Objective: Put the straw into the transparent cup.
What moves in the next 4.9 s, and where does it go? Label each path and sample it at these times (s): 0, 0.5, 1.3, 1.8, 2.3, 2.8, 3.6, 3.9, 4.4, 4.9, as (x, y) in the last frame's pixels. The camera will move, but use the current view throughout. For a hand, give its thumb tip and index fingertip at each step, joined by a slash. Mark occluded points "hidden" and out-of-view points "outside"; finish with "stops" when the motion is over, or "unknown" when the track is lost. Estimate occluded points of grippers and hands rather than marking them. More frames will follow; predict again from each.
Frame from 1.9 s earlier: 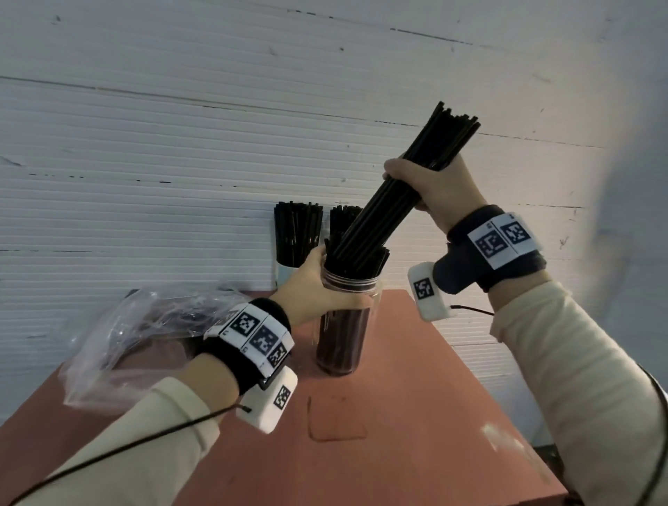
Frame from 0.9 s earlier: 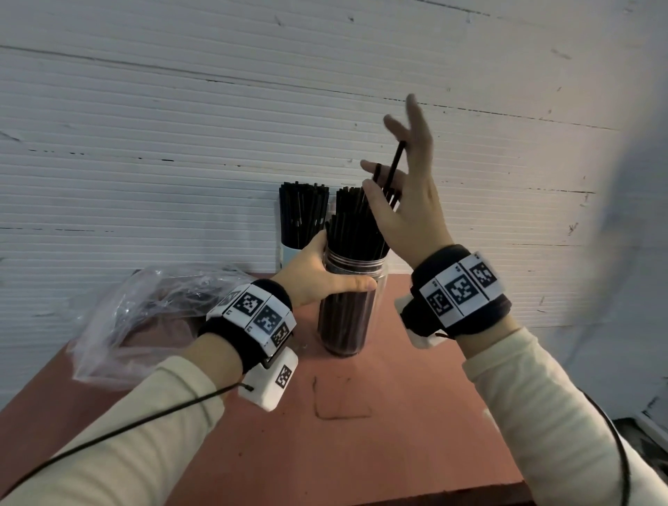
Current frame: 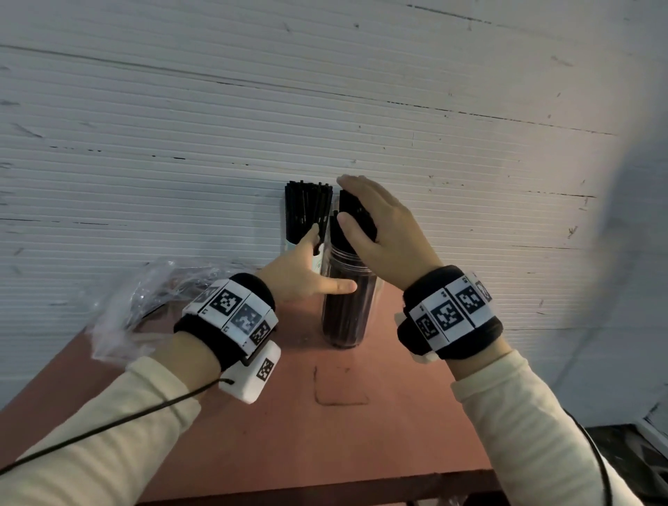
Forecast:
clear plastic bag: (157, 305) (170, 324) (190, 303) (180, 298) (177, 296) (183, 299) (176, 304) stops
bundle of black straws: hidden hidden (231, 308) (220, 304) (220, 307) (225, 302) (299, 271) (295, 313) (296, 316) (298, 302)
left hand: (355, 285)/(320, 225) (182, 299)/(202, 280) (177, 272)/(205, 244) (177, 261)/(196, 233) (168, 261)/(192, 231) (175, 277)/(192, 241) (317, 286)/(308, 282) (336, 317)/(325, 320) (326, 356)/(324, 341) (338, 326)/(322, 350)
right hand: (344, 213)/(340, 179) (227, 311)/(223, 313) (232, 310)/(243, 284) (238, 319)/(231, 306) (228, 308)/(215, 293) (246, 304)/(231, 293) (286, 276)/(267, 230) (270, 250)/(258, 228) (273, 265)/(264, 243) (280, 266)/(308, 187)

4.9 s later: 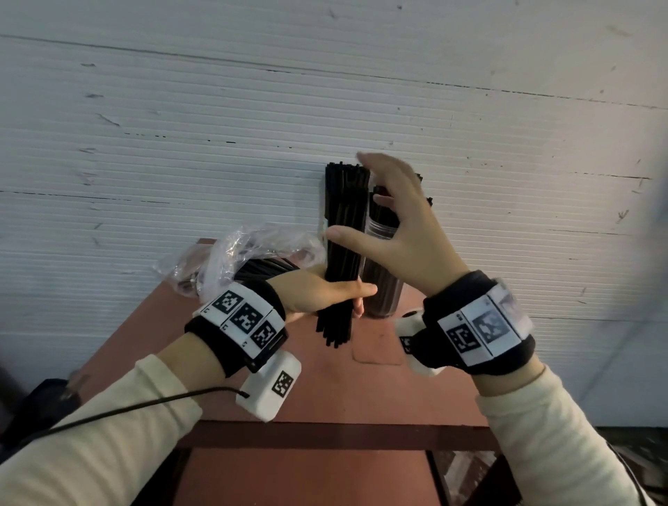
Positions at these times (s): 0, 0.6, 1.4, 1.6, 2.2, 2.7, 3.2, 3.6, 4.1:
bundle of black straws: (342, 266) (440, 174) (408, 189) (396, 223) hidden hidden hidden hidden hidden
left hand: (378, 289)/(363, 309) (407, 253)/(368, 201) (400, 256)/(379, 206) (401, 256)/(378, 206) (403, 258)/(380, 208) (270, 218)/(288, 200) (226, 257)/(265, 239) (235, 243)/(255, 227) (223, 234)/(241, 219)
right hand: (331, 228)/(356, 159) (406, 164)/(412, 170) (379, 185)/(389, 189) (388, 167)/(419, 123) (381, 200)/(374, 178) (316, 239)/(305, 237) (272, 304)/(270, 270) (266, 306)/(247, 266) (284, 280)/(268, 273)

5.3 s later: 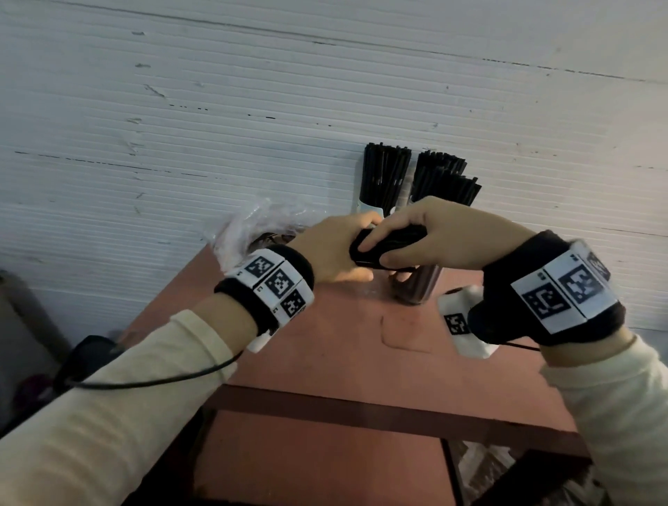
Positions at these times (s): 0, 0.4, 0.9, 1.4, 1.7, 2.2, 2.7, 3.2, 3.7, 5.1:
bundle of black straws: (384, 246) (391, 238) (377, 265) (376, 253) (406, 251) (541, 139) (519, 128) (503, 115) (490, 126) (459, 158)
left hand: (376, 274)/(382, 237) (425, 264)/(410, 266) (404, 290)/(401, 282) (412, 263)/(395, 284) (431, 290)/(426, 294) (471, 237)/(409, 175) (451, 234)/(428, 191) (450, 237)/(426, 193) stops
right hand: (380, 260)/(357, 250) (386, 175)/(378, 143) (366, 214)/(360, 195) (373, 217)/(393, 153) (371, 251)/(374, 240) (503, 126)/(518, 134) (496, 112)/(502, 119) (476, 110)/(487, 119) (463, 118)/(477, 132) (468, 122)/(481, 93)

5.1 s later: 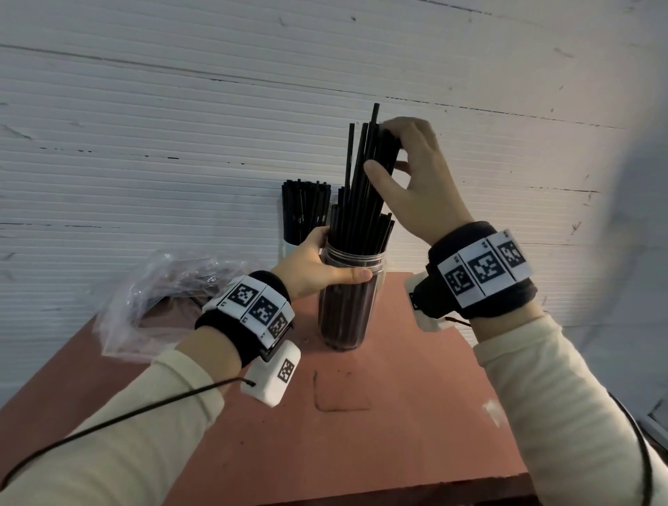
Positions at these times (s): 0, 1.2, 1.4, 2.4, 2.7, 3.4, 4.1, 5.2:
clear plastic bag: (165, 303) (165, 303) (165, 303) (165, 303) (165, 303) (184, 320) (188, 267) (195, 280)
bundle of black straws: (367, 198) (356, 223) (354, 233) hidden hidden hidden hidden hidden
thin bundle of black straws: hidden hidden hidden hidden hidden (215, 319) (199, 272) (211, 296)
left hand: (371, 275)/(341, 231) (361, 283)/(331, 236) (356, 283)/(328, 237) (358, 283)/(326, 237) (334, 282)/(308, 226) (174, 305)/(210, 282) (162, 245)/(157, 232) (171, 263)/(173, 202)
right hand: (370, 163)/(379, 133) (354, 152)/(382, 90) (351, 165)/(344, 141) (343, 222)/(339, 201) (338, 200)/(342, 174) (230, 316)/(229, 310) (250, 236)/(235, 227) (264, 258)/(236, 242)

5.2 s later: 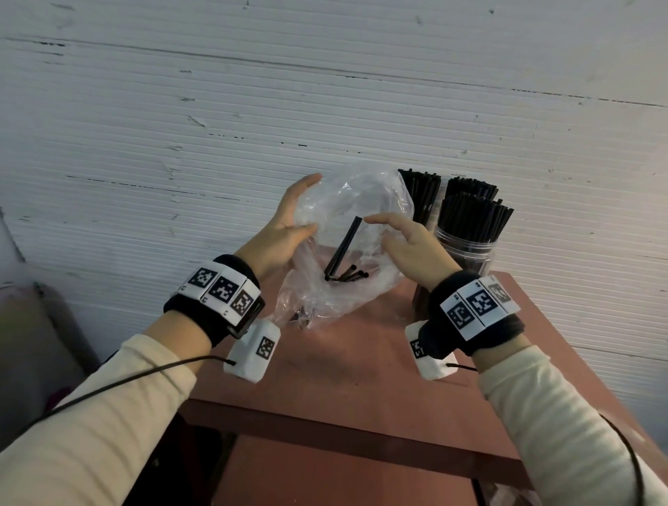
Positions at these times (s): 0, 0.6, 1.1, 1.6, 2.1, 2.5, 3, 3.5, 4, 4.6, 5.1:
clear plastic bag: (342, 243) (332, 253) (336, 255) (337, 254) (328, 233) (344, 238) (349, 242) (334, 243) (339, 248) (348, 245) (351, 256)
thin bundle of black straws: (340, 261) (343, 266) (345, 258) (346, 252) (345, 233) (351, 246) (357, 255) (345, 249) (355, 251) (360, 248) (411, 215)
left hand: (317, 229)/(328, 179) (311, 235)/(326, 193) (322, 222)/(333, 204) (324, 219)/(332, 201) (298, 201)/(300, 166) (338, 221)/(337, 192) (354, 239)/(333, 215) (341, 225)/(312, 206) (344, 229)/(326, 206) (345, 225)/(339, 200) (336, 231)/(318, 203)
right hand: (386, 235)/(363, 219) (329, 277)/(328, 239) (371, 224)/(370, 233) (366, 233)/(368, 233) (374, 217)/(380, 193) (375, 215)/(375, 185) (371, 214)/(366, 174) (368, 231)/(374, 246) (346, 235)/(379, 224) (341, 239)/(349, 242) (408, 188)/(413, 201)

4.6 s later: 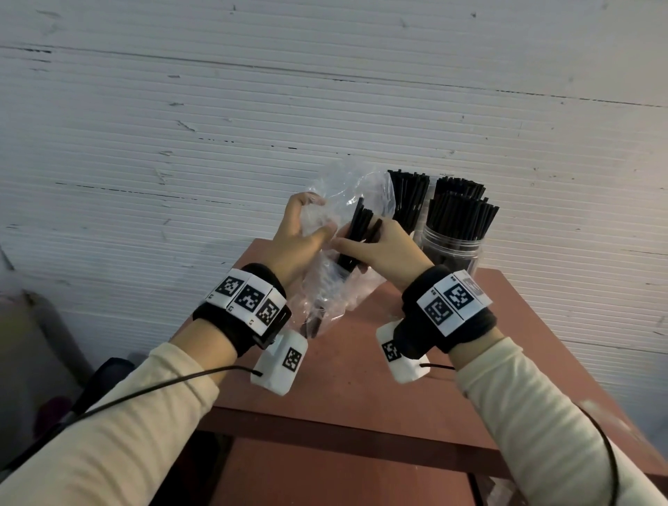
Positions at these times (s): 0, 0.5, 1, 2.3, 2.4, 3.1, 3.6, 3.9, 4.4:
clear plastic bag: (339, 245) (343, 256) (351, 265) (379, 301) stops
thin bundle of black straws: (350, 248) (399, 215) (464, 189) (436, 294) (438, 281) (572, 155) (538, 158) (524, 156) (491, 185)
left hand: (335, 225)/(328, 202) (326, 231)/(308, 205) (364, 233)/(336, 205) (468, 302)/(451, 324) (479, 287)/(453, 310) (494, 246)/(435, 167) (472, 259)/(455, 214) (485, 240)/(470, 222) (462, 251)/(456, 220)
right hand: (331, 240)/(339, 242) (395, 188)/(400, 201) (472, 150)/(474, 166) (431, 245)/(449, 195) (444, 235)/(485, 177) (562, 117)/(553, 151) (534, 120)/(538, 150) (515, 127)/(523, 154) (465, 169)/(477, 192)

